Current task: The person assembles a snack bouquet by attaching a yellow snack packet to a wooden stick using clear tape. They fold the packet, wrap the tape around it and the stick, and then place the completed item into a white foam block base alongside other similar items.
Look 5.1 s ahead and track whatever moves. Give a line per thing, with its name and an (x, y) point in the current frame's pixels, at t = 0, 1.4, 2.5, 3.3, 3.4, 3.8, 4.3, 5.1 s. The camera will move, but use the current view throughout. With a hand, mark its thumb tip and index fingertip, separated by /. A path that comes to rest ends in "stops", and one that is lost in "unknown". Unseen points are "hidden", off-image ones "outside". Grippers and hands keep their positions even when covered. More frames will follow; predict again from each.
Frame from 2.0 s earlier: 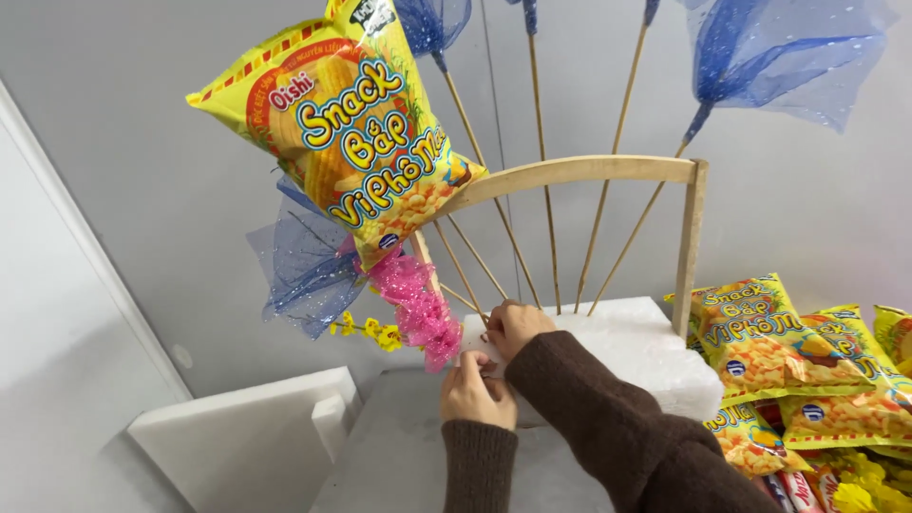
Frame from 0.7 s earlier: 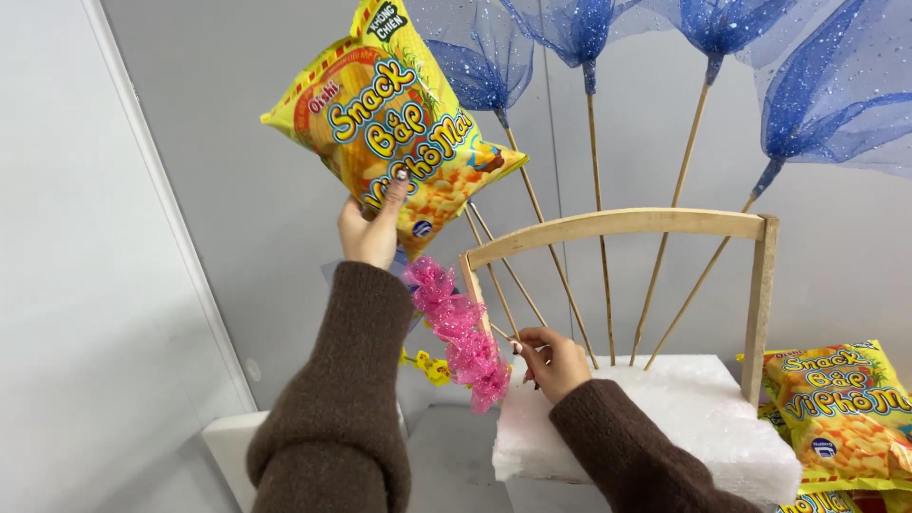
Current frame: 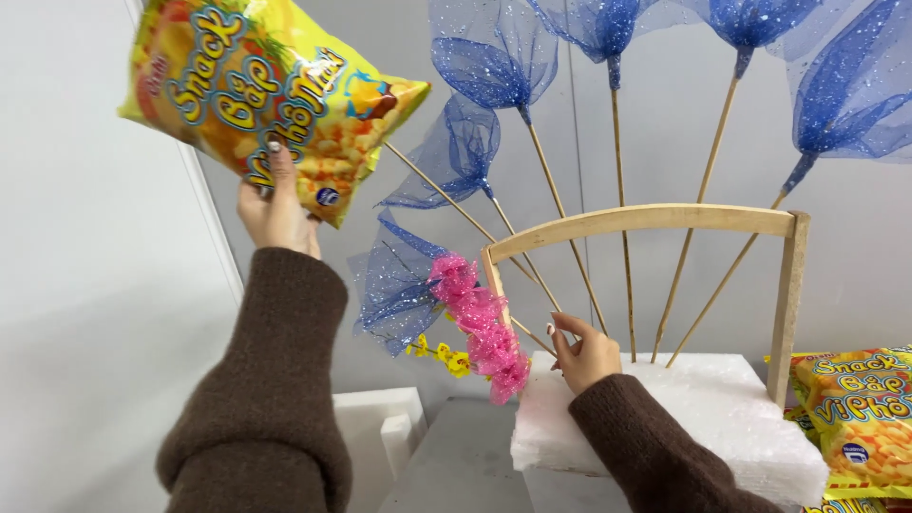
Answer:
yellow snack packet: (259, 100) outside outside outside outside outside outside outside
wooden stick: (463, 214) outside outside outside outside outside outside outside
left hand: (277, 135)/(271, 153) outside/(539, 492) outside outside outside outside outside outside
right hand: (553, 331)/(555, 320) outside outside outside outside outside outside outside

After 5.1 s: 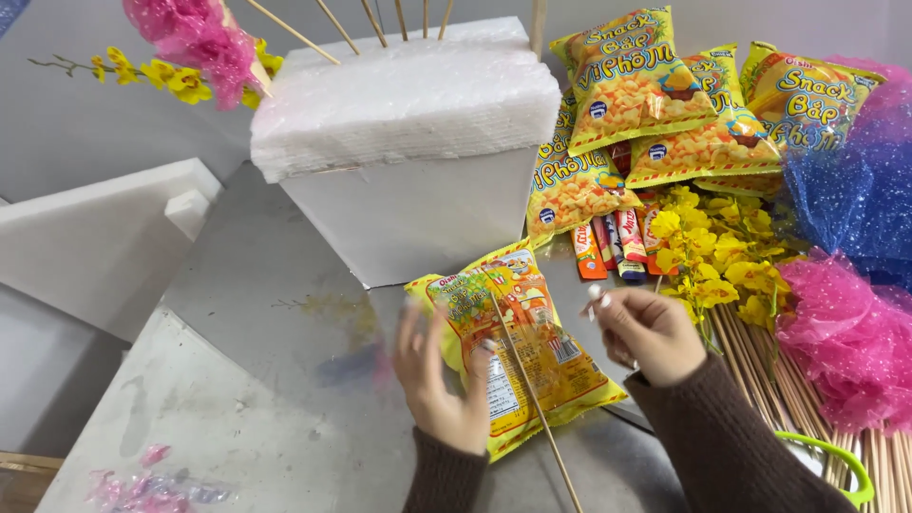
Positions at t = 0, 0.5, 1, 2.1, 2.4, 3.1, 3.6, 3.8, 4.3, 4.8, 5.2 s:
piece of clear tape: (594, 296) (544, 361) (525, 363) (543, 363) (530, 372) (498, 396) (390, 482) outside outside outside outside
left hand: (486, 350)/(447, 314) (525, 373)/(532, 358) (506, 375)/(520, 337) (532, 389)/(534, 348) (542, 385)/(524, 389) (481, 408)/(488, 397) (376, 484)/(400, 486) outside outside outside outside/(56, 509)
right hand: (596, 305)/(585, 323) (550, 356)/(548, 396) (547, 368)/(530, 370) (550, 357)/(543, 376) (541, 376)/(531, 409) (556, 371)/(537, 434) (560, 376)/(547, 424) (560, 376)/(549, 418) (532, 392)/(533, 434) (539, 384)/(539, 424) (540, 369)/(534, 406)

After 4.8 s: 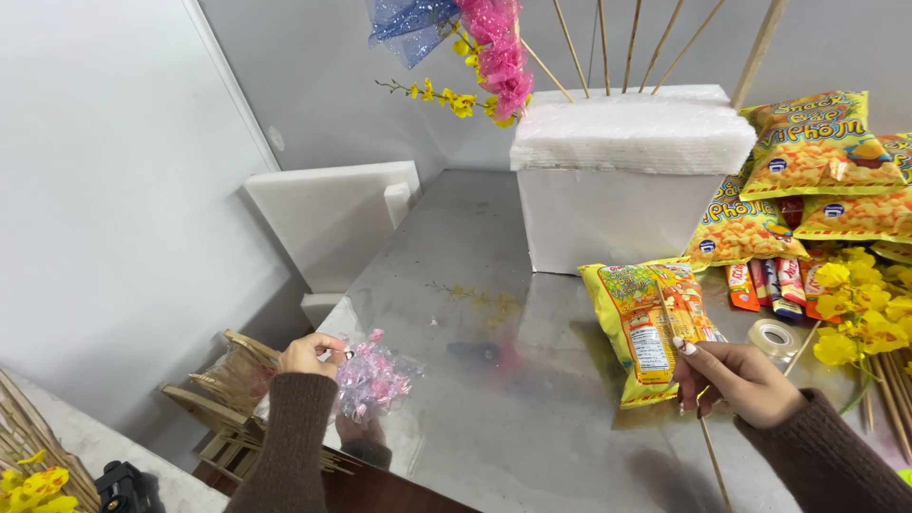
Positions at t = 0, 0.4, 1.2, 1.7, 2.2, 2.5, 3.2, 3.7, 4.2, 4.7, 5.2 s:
yellow snack packet: (653, 328) (653, 328) (653, 328) (653, 328) (653, 328) (657, 333) (656, 329) (653, 309) (663, 318) stops
wooden stick: (698, 410) (698, 410) (698, 410) (681, 373) (713, 355) (713, 355) (713, 355) (713, 355) (720, 365) (722, 374) (723, 385)
left hand: (336, 358)/(341, 351) (333, 352)/(339, 333) (645, 285)/(655, 270) (664, 289)/(661, 286) (632, 308)/(630, 307) (630, 331)/(627, 329) (647, 332)/(635, 337) (680, 337)/(666, 341) (666, 331)/(645, 298) (652, 343)/(647, 308) (647, 347)/(651, 307)
right hand: (687, 349)/(678, 384) (688, 340)/(675, 371) (737, 295)/(722, 314) (719, 296)/(705, 315) (715, 325)/(710, 338) (718, 378)/(735, 396) (718, 370)/(730, 388) (678, 354)/(678, 321) (689, 327)/(684, 324) (700, 328)/(693, 327) (699, 331)/(694, 334)

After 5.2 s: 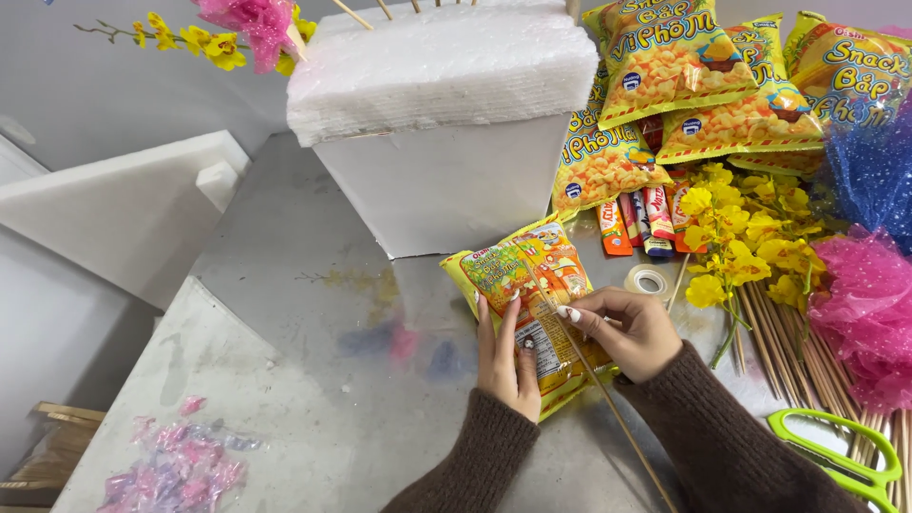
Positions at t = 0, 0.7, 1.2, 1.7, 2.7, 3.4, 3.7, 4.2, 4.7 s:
yellow snack packet: (534, 306) (532, 300) (530, 309) (526, 306) (548, 320) (566, 325) stops
wooden stick: (601, 388) (596, 398) (582, 394) (569, 386) (620, 374) (630, 397) stops
piece of clear tape: hidden hidden hidden (525, 323) (423, 335) (544, 401) (599, 438) (581, 440) (603, 438)
left hand: (519, 350)/(514, 301) (557, 328)/(538, 340) (538, 338)/(530, 338) (529, 338)/(523, 347) (450, 340)/(463, 345) (549, 400)/(541, 342) (604, 448)/(582, 386) (562, 432)/(553, 367) (583, 474)/(578, 410)
right hand: (573, 314)/(568, 315) (571, 327)/(554, 319) (539, 281)/(544, 285) (521, 284)/(534, 286) (543, 278)/(557, 273) (552, 406)/(550, 385) (605, 420)/(609, 425) (596, 448)/(584, 428) (636, 403)/(635, 439)

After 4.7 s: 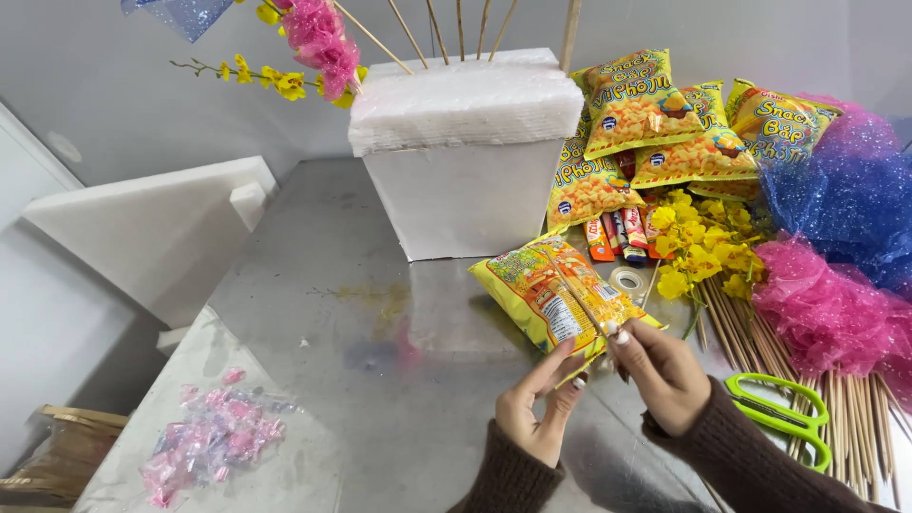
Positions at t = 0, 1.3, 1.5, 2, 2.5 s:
piece of clear tape: (593, 363) (541, 368) (517, 378) (199, 400) (178, 408)
left hand: (579, 381)/(574, 344) (541, 374)/(533, 367) (513, 378)/(502, 377) (192, 409)/(215, 407) (166, 421)/(172, 429)
right hand: (617, 336)/(617, 370) (551, 382)/(522, 394) (527, 387)/(501, 410) (491, 399)/(471, 415) (494, 401)/(474, 417)

